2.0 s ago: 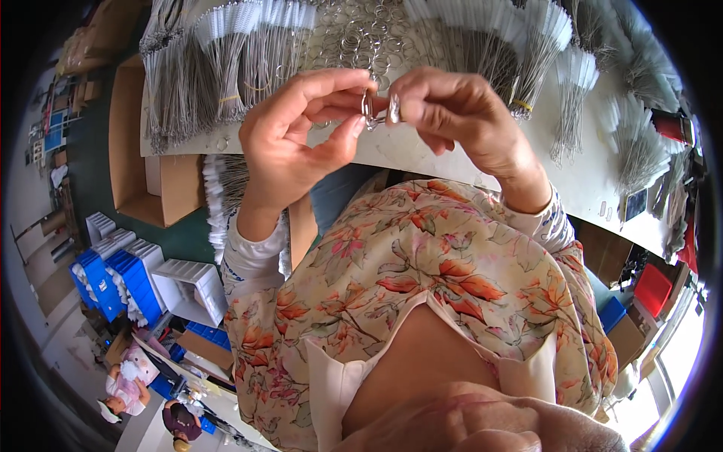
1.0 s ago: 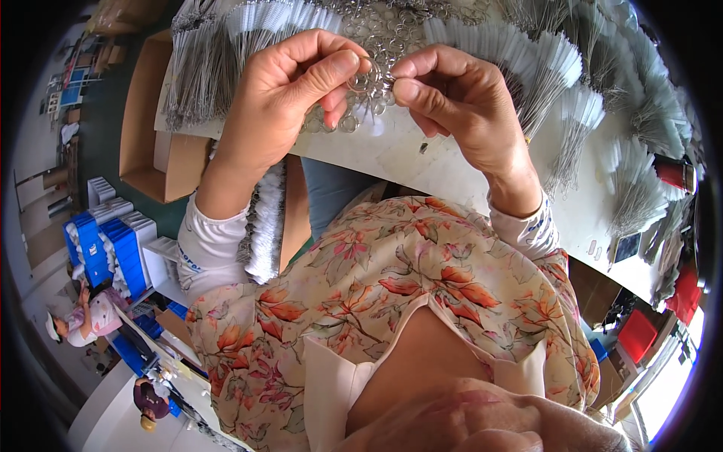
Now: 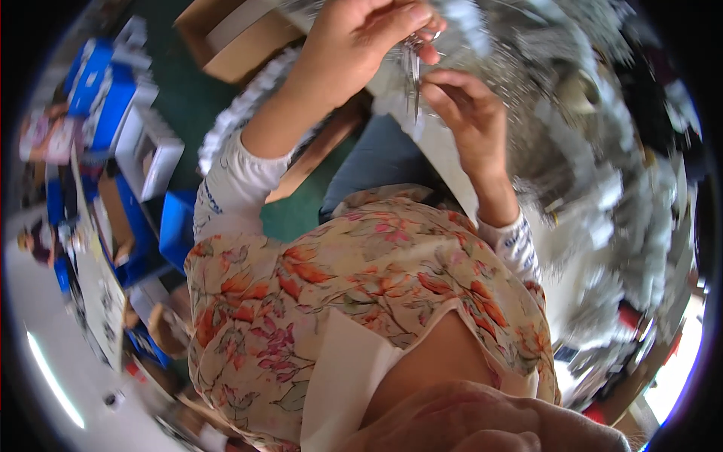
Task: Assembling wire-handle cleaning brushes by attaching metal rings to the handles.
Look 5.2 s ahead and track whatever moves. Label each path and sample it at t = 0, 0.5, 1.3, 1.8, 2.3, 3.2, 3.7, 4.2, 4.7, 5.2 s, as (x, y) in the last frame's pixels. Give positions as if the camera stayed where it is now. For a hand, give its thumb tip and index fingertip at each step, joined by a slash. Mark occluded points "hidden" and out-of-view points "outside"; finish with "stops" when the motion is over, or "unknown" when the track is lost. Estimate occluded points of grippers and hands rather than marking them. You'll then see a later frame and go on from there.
metal split ring: (416, 40) (394, 70) (375, 100) (347, 83) (347, 82) hidden hidden hidden hidden hidden
bunch of wire-handle brushes: (411, 88) (289, 150) (364, 107) (329, 121) (344, 88) (234, 162) hidden hidden hidden hidden
left hand: (422, 4)/(430, 23) (354, 120)/(351, 117) (377, 112)/(376, 96) (329, 86)/(344, 86) (347, 86)/(357, 73) (229, 168)/(238, 160) (252, 157)/(249, 159) (203, 100)/(197, 102) outside (554, 11)/(545, 5)
right hand: (427, 90)/(432, 78) (392, 140)/(392, 131) (387, 93)/(387, 98) (356, 78)/(358, 91) (347, 66)/(349, 84) (391, 125)/(383, 129) (394, 124)/(385, 128) (530, 147)/(516, 145) (632, 171)/(628, 170) (630, 150)/(630, 150)

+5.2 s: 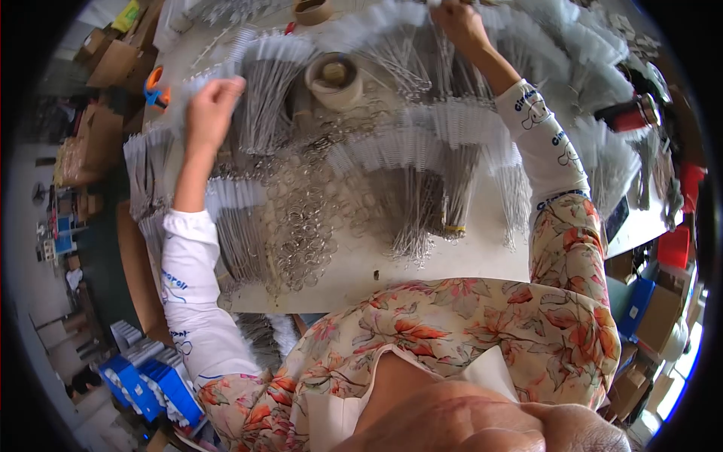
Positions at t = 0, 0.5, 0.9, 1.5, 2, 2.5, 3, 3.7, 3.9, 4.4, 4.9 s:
bunch of wire-handle brushes: hidden (456, 31) (451, 37) (504, 57) (539, 75) (563, 93) (529, 105) (405, 242) (458, 248) (426, 287) (400, 278)
white-bristled wire brushes: hidden (221, 87) (192, 102) (184, 160) (186, 223) (228, 211) (293, 195) hidden hidden hidden hidden
left hand: (223, 87)/(218, 88) (241, 95)/(238, 98) (192, 119)/(199, 114) (188, 185)/(198, 172) (189, 245)/(203, 237) unknown
right hand: (431, 16)/(432, 14) (463, 39)/(469, 37) (453, 43)/(461, 43) (523, 6)/(519, 8) (541, 96)/(542, 92) (550, 109)/(554, 115) (551, 133)/(532, 123) (461, 251)/(434, 243) (483, 255)/(462, 226) (459, 233)/(444, 234) (403, 281)/(397, 278)

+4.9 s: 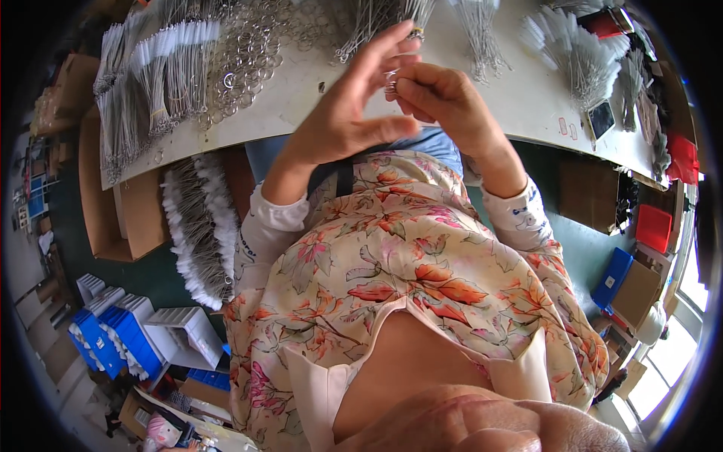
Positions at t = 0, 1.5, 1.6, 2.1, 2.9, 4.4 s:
bunch of wire-handle brushes: (394, 86) (378, 90) (385, 95) (414, 86) (328, 96) (348, 106)
metal split ring: hidden (332, 93) (332, 100) (324, 110) (329, 107) (281, 122)
left hand: (417, 122)/(404, 39) (303, 62)/(303, 64) (301, 61)/(302, 62) (305, 94)/(303, 63) (303, 91)/(307, 60) (209, 70)/(202, 76)
right hand: (399, 86)/(390, 93) (327, 78)/(322, 73) (326, 84)/(320, 79) (336, 111)/(322, 96) (318, 77)/(317, 89) (294, 103)/(288, 101)

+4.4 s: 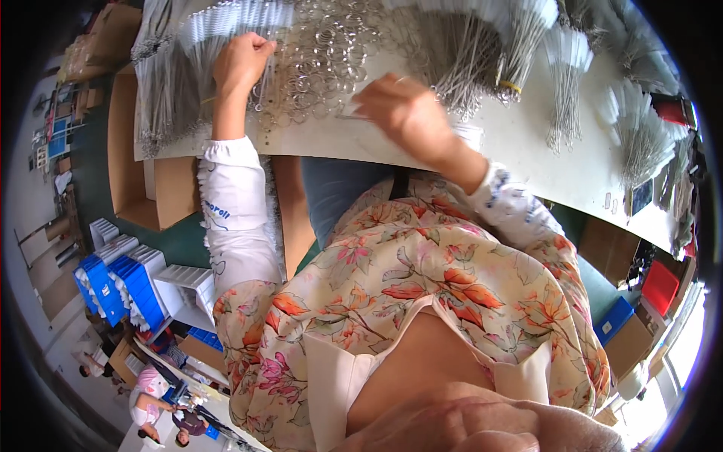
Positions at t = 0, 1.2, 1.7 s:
bunch of wire-handle brushes: (424, 124) (409, 121) (409, 121)
metal split ring: (342, 114) (310, 115) (310, 115)
thin wire-handle brushes: (262, 47) (147, 78) (118, 44)
white-bristled wire brush: hidden (601, 76) (582, 53)
left hand: (272, 43)/(262, 47) (154, 87)/(154, 87) (128, 52)/(128, 47)
right hand: (371, 112)/(366, 109) (609, 41)/(597, 37) (581, 60)/(584, 60)

